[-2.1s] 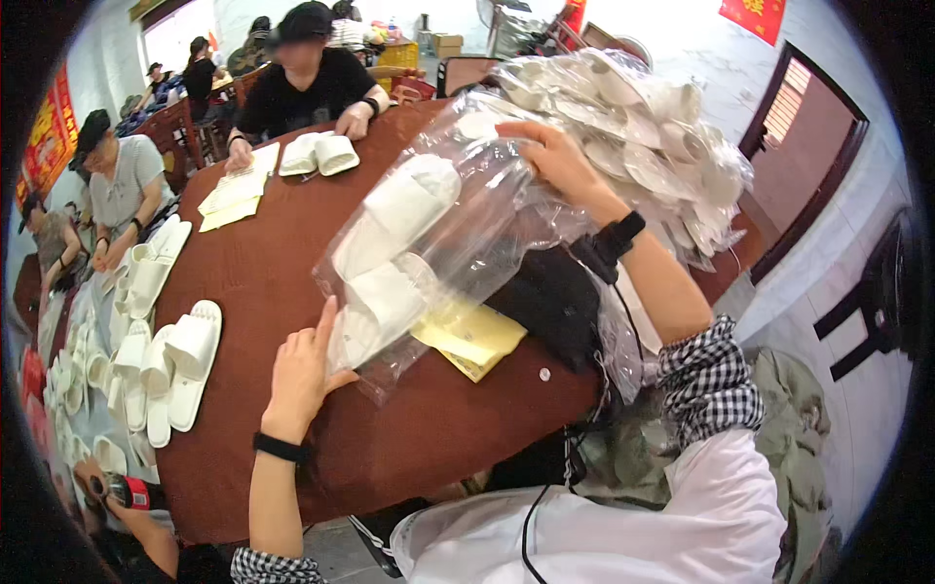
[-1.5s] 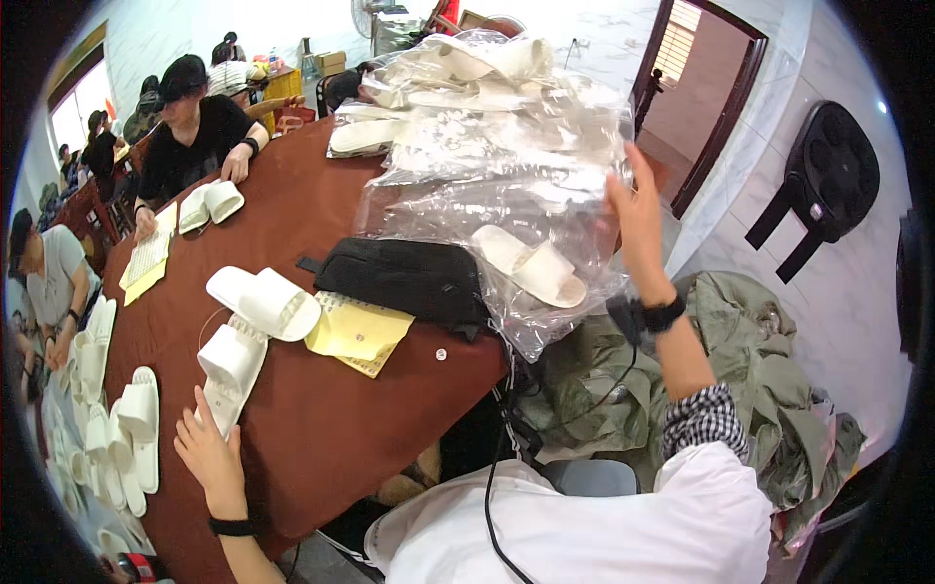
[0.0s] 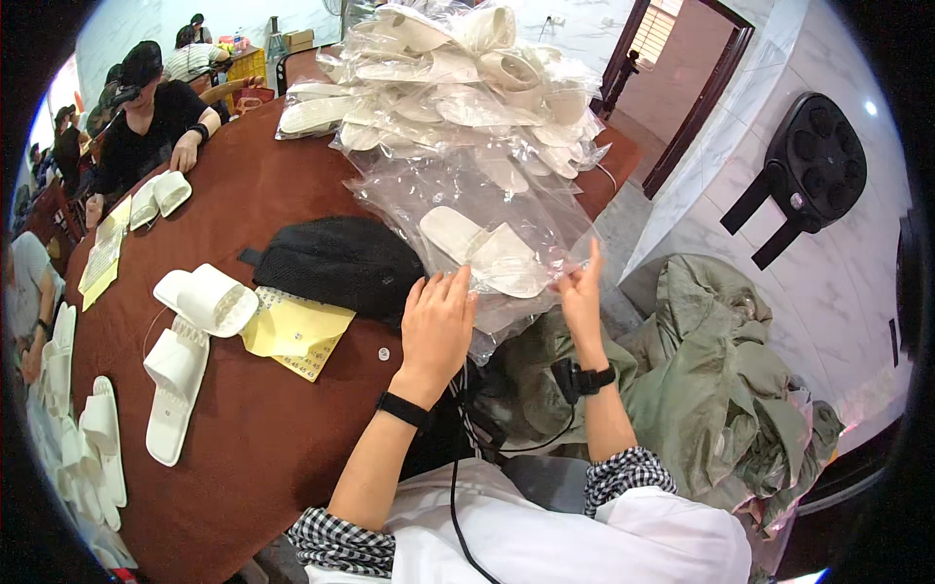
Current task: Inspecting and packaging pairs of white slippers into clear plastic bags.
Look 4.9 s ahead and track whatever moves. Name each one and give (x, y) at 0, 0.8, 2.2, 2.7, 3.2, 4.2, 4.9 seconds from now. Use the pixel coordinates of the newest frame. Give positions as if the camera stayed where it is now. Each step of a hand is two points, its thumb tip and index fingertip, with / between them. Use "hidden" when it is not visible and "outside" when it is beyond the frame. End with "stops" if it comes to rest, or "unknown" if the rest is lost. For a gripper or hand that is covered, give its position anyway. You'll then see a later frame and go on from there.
clear plastic bag: (475, 234) (480, 249) (470, 252) (475, 250) (473, 250) (478, 256) (479, 256)
single cream-white slipper: (482, 251) (591, 208) (490, 250) stops
left hand: (470, 296)/(465, 270) (476, 325)/(465, 308) (455, 350)/(446, 316) (452, 287)/(449, 285) (445, 283)/(441, 287) (435, 288)/(437, 281) (457, 325)/(460, 309)
right hand: (555, 277)/(590, 238) (601, 239)/(623, 227) (476, 321)/(483, 299) (499, 319)/(500, 309) (495, 340)/(503, 332) (552, 329)/(549, 322) (570, 260)/(583, 252)

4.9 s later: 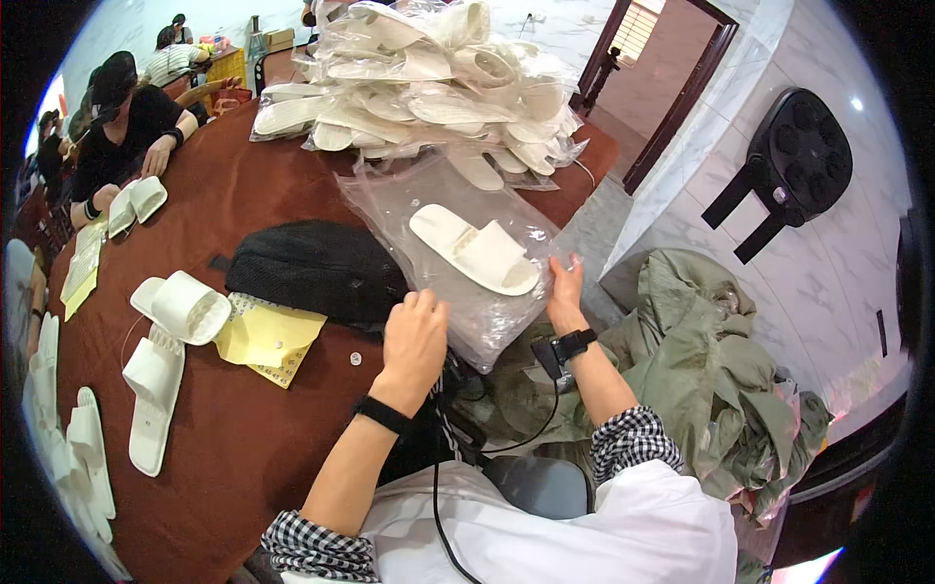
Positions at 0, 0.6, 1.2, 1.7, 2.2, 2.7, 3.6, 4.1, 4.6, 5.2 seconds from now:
clear plastic bag: (456, 255) (465, 234) (463, 230) (461, 229) (463, 231) (455, 241) stops
white slipper with size sticker: (155, 396) (155, 396) (155, 396) (155, 396) (155, 396) (155, 396) (163, 401) (169, 407) (206, 453) (275, 493)
white slipper: (181, 307) (181, 307) (181, 307) (181, 307) (181, 307) (181, 307) (181, 307) (181, 307) (181, 307) (189, 388)
single cream-white slipper: (475, 250) (475, 250) (474, 224) stops
left hand: (433, 327)/(436, 310) (452, 312)/(452, 278) (452, 354)/(450, 327) (451, 307)/(439, 269) (453, 311)/(438, 281) (419, 377)/(406, 331) (204, 483)/(174, 458) (216, 467)/(173, 443) (247, 537)/(222, 504) (188, 422)/(177, 404)
right hand: (550, 258)/(563, 250) (557, 225)/(579, 219) (465, 271)/(452, 249) (507, 326)/(513, 314) (520, 314)/(523, 309) (465, 351)/(467, 346) (238, 375)/(225, 347) (194, 411)/(177, 365) (221, 423)/(180, 410) (298, 474)/(242, 470)

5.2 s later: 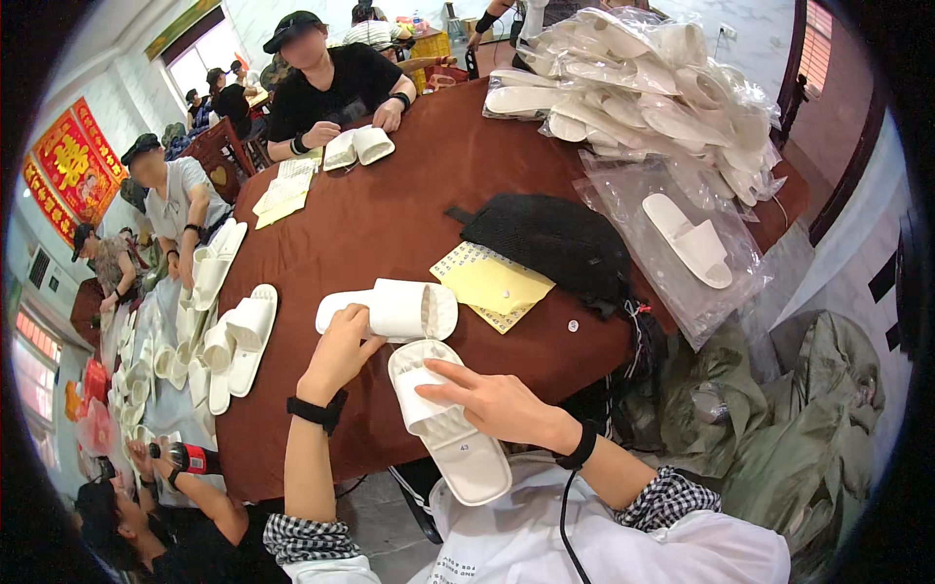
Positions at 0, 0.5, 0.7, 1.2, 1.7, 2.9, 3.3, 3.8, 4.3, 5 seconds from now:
white slipper with size sticker: (446, 419) (441, 403) (419, 377) (417, 375) (421, 362) stops
white slipper: (389, 311) (331, 375) (339, 391) (356, 390) stops
left hand: (378, 338)/(373, 320) (338, 401)/(327, 403) (382, 443)/(361, 417) (376, 448)/(347, 419) (433, 435)/(414, 400) (445, 421)/(436, 384) stops
right hand: (473, 411)/(424, 390) (460, 390)/(423, 356) (443, 367)/(413, 325) (443, 420)/(433, 379) (458, 401)/(442, 380) (531, 268)/(528, 262) (528, 265)/(527, 260) (528, 264)/(525, 257) (482, 326)/(482, 315) (442, 372)/(446, 364)

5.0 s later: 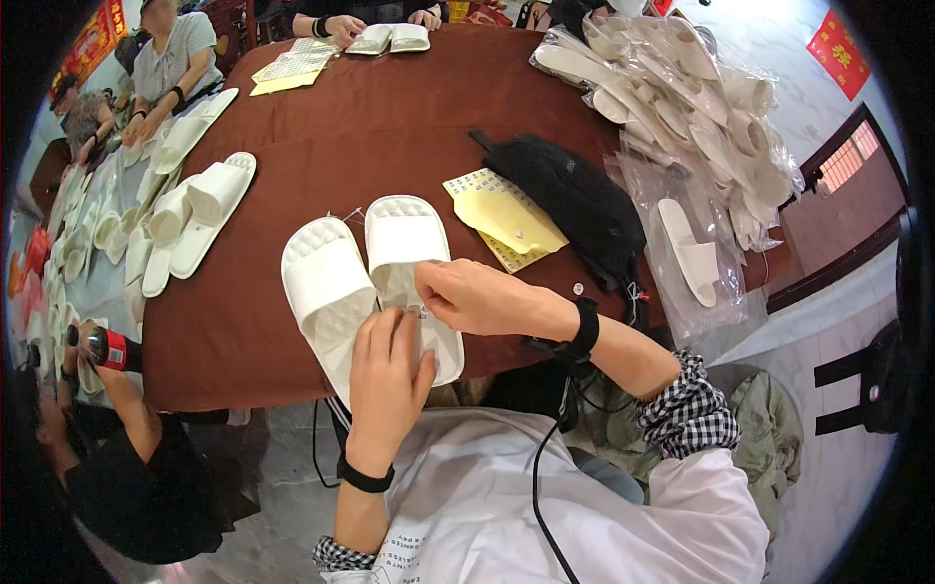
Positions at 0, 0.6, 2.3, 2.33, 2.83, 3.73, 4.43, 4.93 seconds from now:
white slipper with size sticker: (413, 282) (413, 283) (411, 282) (411, 282) (413, 280) (374, 276) (308, 265) (309, 265)
white slipper: (330, 302) (330, 302) (330, 302) (330, 302) (330, 302) (303, 276) (244, 267) (244, 268)
left hand: (422, 356)/(414, 316) (427, 355)/(418, 322) (416, 353)/(418, 317) (416, 353)/(418, 317) (439, 354)/(422, 312) (368, 357)/(358, 309) (301, 344)/(283, 301) unknown
right hand: (429, 301)/(434, 293) (427, 311)/(435, 298) (434, 318)/(432, 308) (435, 320)/(432, 308) (445, 322)/(435, 302) (455, 321)/(444, 300) (519, 235)/(523, 230) (528, 237)/(530, 238)

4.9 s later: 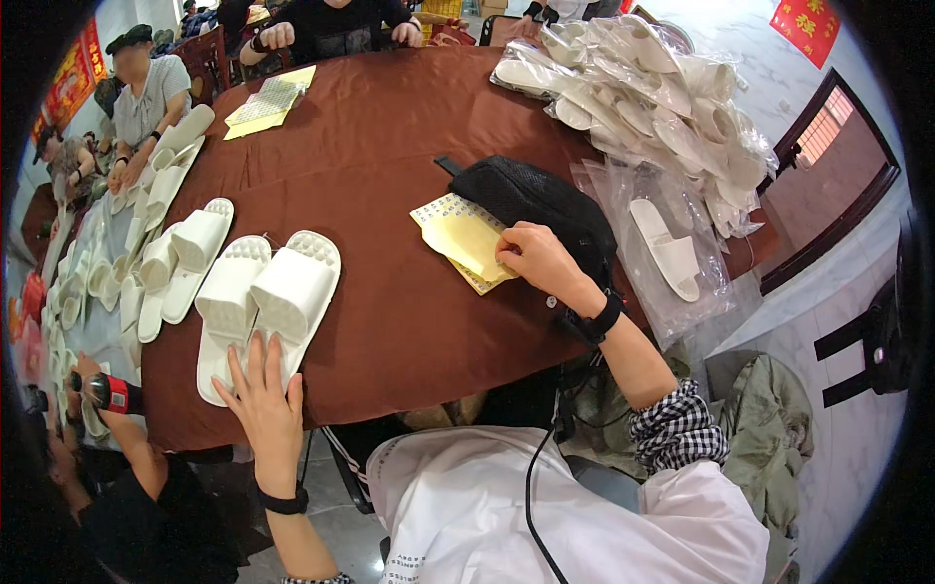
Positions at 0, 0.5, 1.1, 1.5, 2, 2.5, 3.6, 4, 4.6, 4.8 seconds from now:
white slipper with size sticker: (296, 302) (292, 309) (277, 307) (323, 271) (180, 261) (183, 228) (206, 214) stops
white slipper: (230, 311) (229, 313) (221, 300) (215, 284) (171, 274) (151, 266) stops
clear plastic bag: hidden hidden hidden hidden hidden hidden (674, 106) (648, 88) (615, 97) (601, 87)
white slipper: hidden hidden hidden hidden hidden hidden hidden (615, 67) (597, 83) (592, 73)
white slipper: hidden hidden hidden hidden hidden hidden hidden (665, 101) (617, 147) (613, 142)
right hand: (500, 255)/(502, 256) (498, 251)/(504, 250) (510, 256)/(507, 248) (457, 353)/(451, 344) (456, 354)/(449, 348) (468, 359)/(457, 349) (682, 141)/(679, 130) (685, 64)/(692, 61) (659, 45)/(656, 42) (643, 28)/(647, 24)

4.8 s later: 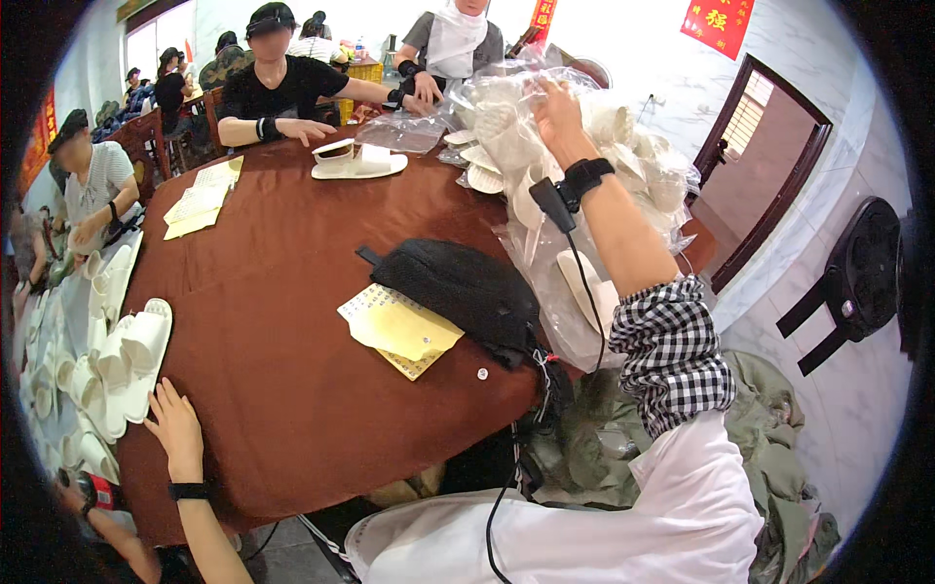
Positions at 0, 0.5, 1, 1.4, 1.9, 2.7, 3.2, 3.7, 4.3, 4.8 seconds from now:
clear plastic bag: (511, 146) (468, 118) (359, 160) (272, 190) (429, 260) (384, 222) (460, 179) (490, 218) (476, 284) (532, 306)
white slipper: (501, 134) (463, 157) (375, 194) (355, 244) stops
white slipper: (532, 197) (496, 216) (439, 226) (415, 221) stops
left hand: (181, 400)/(162, 378) (187, 399)/(169, 372) (327, 280)/(258, 216) (273, 300)/(204, 252) (288, 328)/(299, 259) (261, 321)/(184, 268) (251, 314)/(123, 197) (438, 321)/(417, 261) (452, 387)/(450, 392) (491, 393)/(536, 351)
right hand: (547, 77)/(551, 71) (553, 41)/(545, 31) (384, 34)/(368, 24) (340, 93)/(345, 67) (553, 198)/(548, 173) (528, 210)/(528, 198) (608, 146)/(613, 137) (582, 186)/(583, 175) (605, 206)/(605, 200) (615, 231)/(603, 215)

